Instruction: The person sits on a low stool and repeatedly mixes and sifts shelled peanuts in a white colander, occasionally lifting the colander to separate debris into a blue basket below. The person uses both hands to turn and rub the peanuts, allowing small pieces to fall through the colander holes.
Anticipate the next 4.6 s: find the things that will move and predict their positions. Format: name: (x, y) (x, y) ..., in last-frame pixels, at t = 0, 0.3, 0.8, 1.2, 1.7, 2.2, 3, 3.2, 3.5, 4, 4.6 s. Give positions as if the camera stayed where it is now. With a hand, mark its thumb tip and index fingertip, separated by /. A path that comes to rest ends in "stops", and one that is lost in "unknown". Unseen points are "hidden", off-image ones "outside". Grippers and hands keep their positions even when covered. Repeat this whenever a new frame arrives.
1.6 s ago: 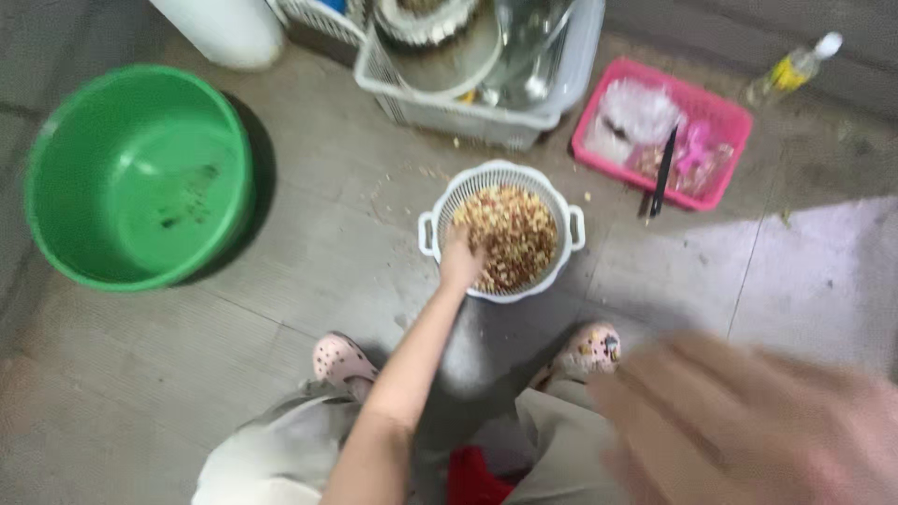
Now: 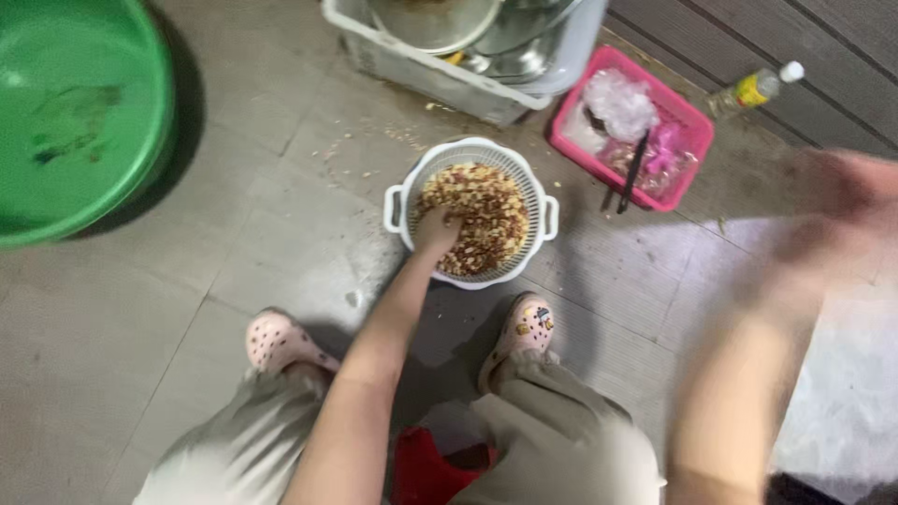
pile of shelled peanuts: (473, 219) (462, 225) (454, 232) (453, 231) (451, 231) (452, 232) (450, 235) stops
left hand: (466, 220)/(459, 214) (464, 256)/(429, 218) (463, 253)/(447, 221) (464, 249)/(452, 231) (460, 273)/(471, 238) (465, 284)/(472, 240) (454, 261)/(420, 233) (448, 250)/(426, 235) (454, 244)/(449, 233) (452, 269)/(462, 253) (458, 296)/(471, 252)
right hand: (730, 156)/(718, 116) (489, 226)/(500, 199) (474, 247)/(482, 226) (468, 246)/(479, 229) (480, 256)/(485, 235) (479, 260)/(482, 241) (473, 251)/(492, 236) (458, 249)/(470, 246) (463, 255)/(472, 239) (479, 258)/(484, 241) (489, 255)/(491, 240)

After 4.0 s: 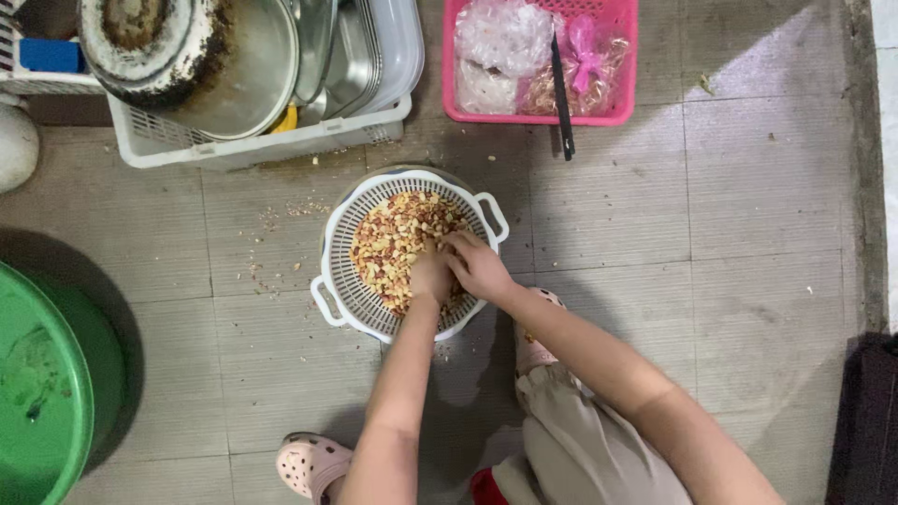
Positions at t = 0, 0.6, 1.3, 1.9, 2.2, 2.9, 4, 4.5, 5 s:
left hand: (438, 274)/(440, 252) (455, 300)/(446, 249) (418, 262)/(395, 232) (456, 260)/(436, 223) (450, 275)/(455, 244) (384, 219)/(377, 210) (429, 262)/(420, 231) (424, 261)/(421, 227) (400, 249)/(382, 257)
right hand: (448, 258)/(445, 236) (455, 252)/(451, 233) (458, 244)/(451, 229) (468, 239)/(458, 225) stops

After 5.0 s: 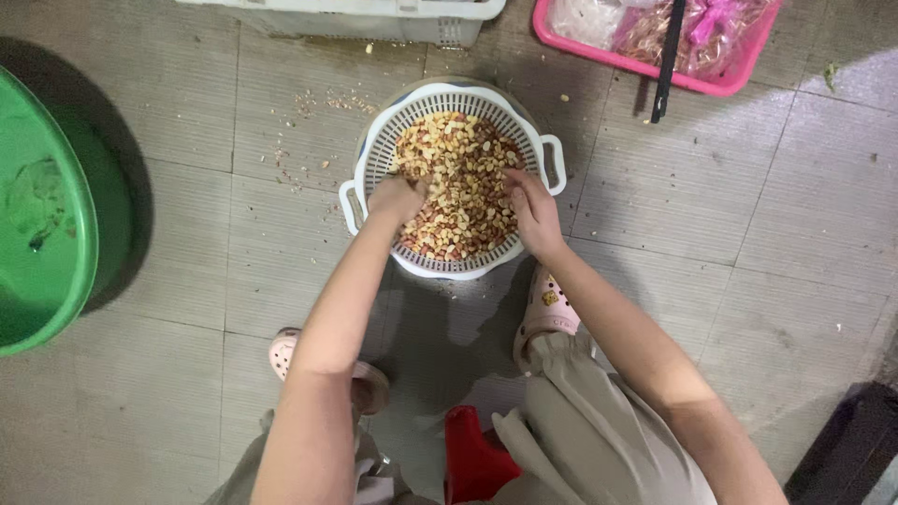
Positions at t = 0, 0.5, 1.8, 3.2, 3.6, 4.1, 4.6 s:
left hand: (435, 179)/(412, 183) (450, 183)/(449, 173) (478, 250)/(502, 216) (490, 204)/(483, 200) (497, 205)/(510, 214) (463, 183)/(467, 168) (450, 169)/(448, 160)
right hand: (515, 187)/(507, 173) (512, 195)/(503, 177) (516, 192)/(508, 174) (527, 182)/(510, 171) (530, 181)/(513, 170) (485, 167)/(467, 156) (468, 174)/(459, 174)

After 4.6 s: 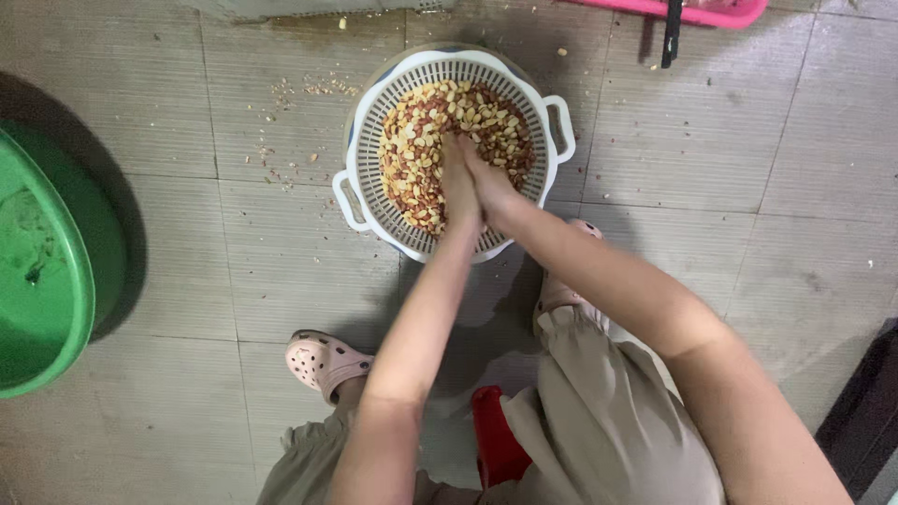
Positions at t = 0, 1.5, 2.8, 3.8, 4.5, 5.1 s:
left hand: (448, 139)/(444, 129) (400, 98)/(429, 93) (468, 206)/(474, 169) (489, 118)/(497, 122) (457, 151)/(465, 132) (448, 134)/(446, 126)
right hand: (468, 141)/(457, 143) (495, 133)/(459, 128) (565, 124)/(524, 114) (572, 119)/(530, 109) (482, 128)/(456, 121) (466, 136)/(449, 141)

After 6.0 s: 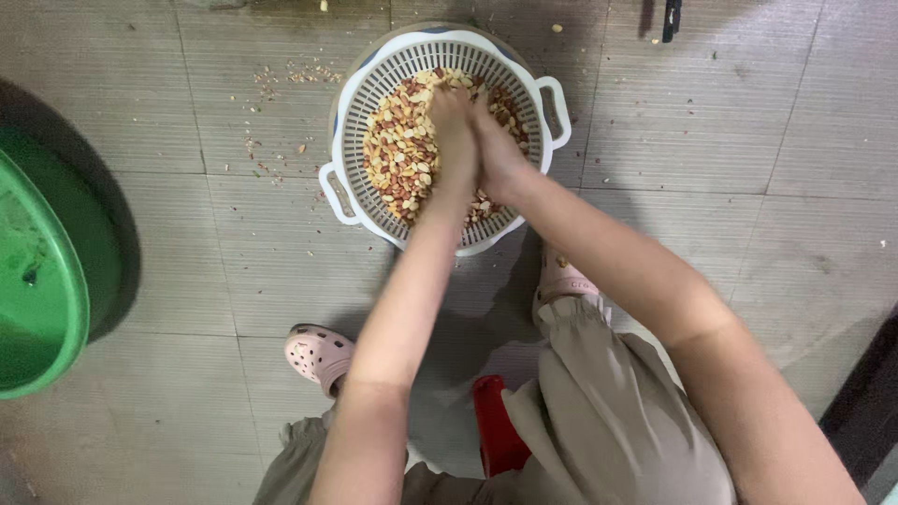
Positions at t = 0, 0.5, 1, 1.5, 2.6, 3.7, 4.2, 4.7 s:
left hand: (439, 92)/(436, 90) (393, 119)/(406, 106) (446, 148)/(408, 139) (435, 137)/(405, 135) (441, 164)/(437, 182) (460, 154)/(463, 139) (465, 105)/(442, 79) (494, 201)/(494, 147)
right hand: (485, 90)/(455, 89) (521, 88)/(501, 74) (472, 139)/(484, 121) (484, 127)/(506, 102) (476, 154)/(495, 161) (500, 139)/(493, 110) (503, 146)/(495, 118) (511, 146)/(503, 112)

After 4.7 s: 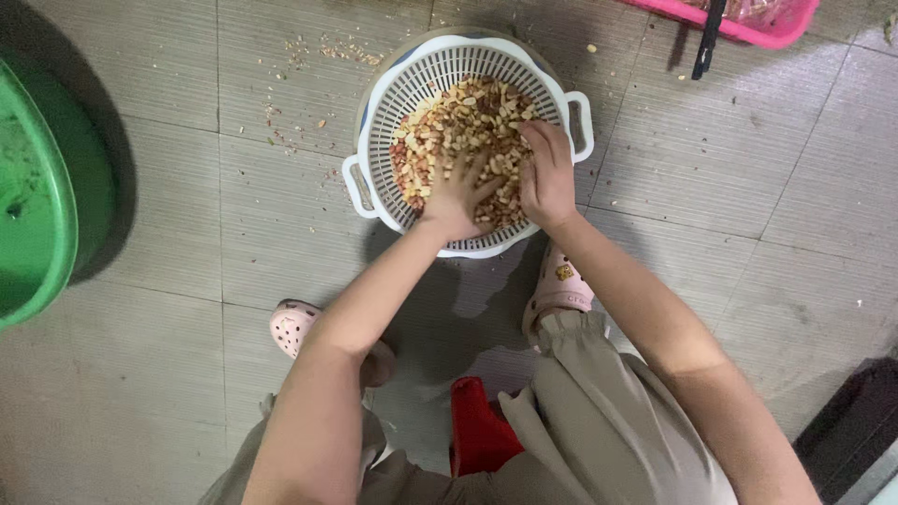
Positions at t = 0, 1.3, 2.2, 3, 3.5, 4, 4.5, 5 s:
white plastic colander: (467, 147) (467, 147) (467, 147) (473, 146) (567, 108) (571, 112) (561, 113) (552, 124)
pile of shelled peanuts: (464, 149) (468, 158) (462, 146) (470, 142) (557, 105) (562, 104) (542, 109) (530, 110)
round blue and beige basket: (463, 136) (463, 136) (463, 136) (463, 136) (556, 101) (563, 105) (549, 102) (540, 110)
left hand: (500, 213)/(508, 160) (452, 159)/(472, 183) (504, 168)/(490, 117) (481, 182)/(469, 156) (523, 169)/(515, 124) (539, 167)/(520, 124) (531, 181)/(510, 146) (530, 190)/(513, 164)
right hand: (528, 162)/(525, 129) (521, 162)/(519, 130) (522, 163)/(522, 130) (530, 141)/(539, 116) (613, 117)/(631, 99) (544, 170)/(565, 103) (539, 135)/(564, 92) (534, 148)/(549, 133)

